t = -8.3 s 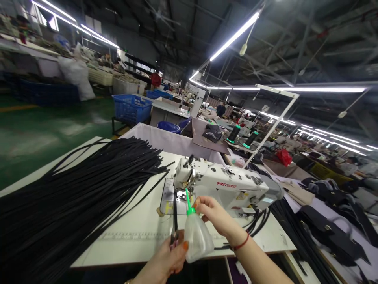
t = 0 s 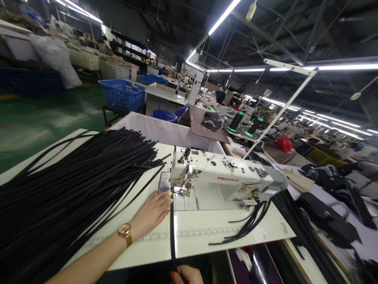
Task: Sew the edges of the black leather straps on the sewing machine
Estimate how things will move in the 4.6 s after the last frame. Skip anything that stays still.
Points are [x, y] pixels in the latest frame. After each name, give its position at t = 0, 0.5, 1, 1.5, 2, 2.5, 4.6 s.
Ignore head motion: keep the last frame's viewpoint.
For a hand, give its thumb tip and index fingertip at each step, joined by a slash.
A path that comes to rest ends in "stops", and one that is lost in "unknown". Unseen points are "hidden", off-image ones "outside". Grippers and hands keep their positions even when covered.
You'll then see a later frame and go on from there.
pink-handled thread snips: hidden hidden hidden [193, 264] [194, 247] [194, 242] [193, 240]
black leather strap: [172, 225] [172, 223] [172, 221] [172, 211] [172, 200] [173, 191] [171, 187]
left hand: [168, 210]/[173, 202] [169, 211]/[174, 201] [168, 211]/[173, 201] [168, 211]/[174, 201] [168, 210]/[174, 201] [169, 209]/[174, 199] [170, 189]/[166, 189]

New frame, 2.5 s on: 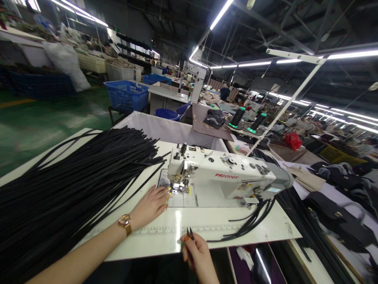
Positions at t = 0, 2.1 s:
left hand: [167, 204]/[172, 196] [169, 185]/[165, 185]

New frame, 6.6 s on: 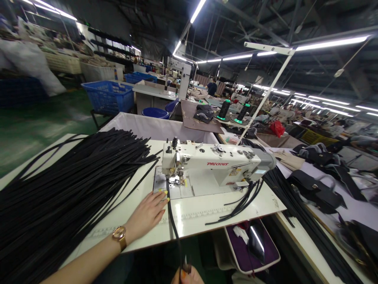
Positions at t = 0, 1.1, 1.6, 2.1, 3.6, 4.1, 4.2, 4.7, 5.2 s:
pink-handled thread snips: hidden [184, 265] [183, 266] [180, 270] [203, 254] [192, 253] [189, 253] [177, 252] [173, 202]
black leather strap: [173, 223] [174, 225] [174, 226] [171, 227] [167, 186] [167, 181] [167, 181] [167, 180] hidden
black leather strap: hidden hidden hidden hidden [237, 214] [207, 221] [201, 223] [166, 231] [169, 196]
left hand: [164, 210]/[170, 200] [164, 209]/[169, 201] [164, 209]/[170, 201] [164, 211]/[169, 201] [164, 207]/[169, 197] [164, 199]/[169, 190] [164, 198]/[169, 189] [164, 197]/[169, 189] [162, 193]/[167, 186]

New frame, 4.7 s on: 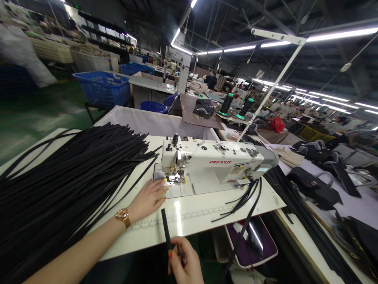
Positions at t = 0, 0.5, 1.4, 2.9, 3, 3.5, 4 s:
pink-handled thread snips: [179, 254] [173, 202] [172, 196] [170, 206] [166, 206] [162, 186] [162, 185]
black leather strap: [167, 178] hidden hidden [158, 169] [158, 173] stops
black leather strap: [167, 230] [169, 195] [168, 193] [169, 192] [175, 224] stops
left hand: [164, 196]/[169, 188] [162, 192]/[167, 184] [163, 194]/[168, 186] [155, 169]/[153, 171] [152, 173]/[150, 177] stops
right hand: [170, 250]/[168, 243] [171, 203]/[168, 195] [170, 197]/[164, 195] [172, 201]/[168, 207] [164, 194]/[162, 196] [160, 177]/[157, 180] [160, 176]/[158, 179]

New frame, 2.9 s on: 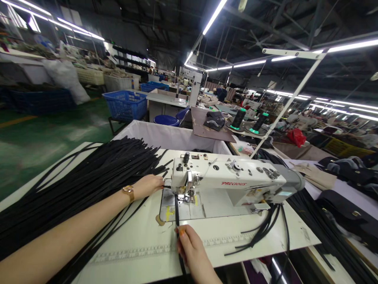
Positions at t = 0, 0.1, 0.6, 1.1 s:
pink-handled thread snips: [178, 234] [174, 233] [170, 206] [170, 206]
black leather strap: [177, 215] [182, 256] stops
left hand: [164, 187]/[162, 189] [161, 191]/[159, 195] stops
right hand: [180, 229]/[176, 235] [172, 218]/[170, 220] [169, 196]/[166, 200] [169, 195]/[166, 199]

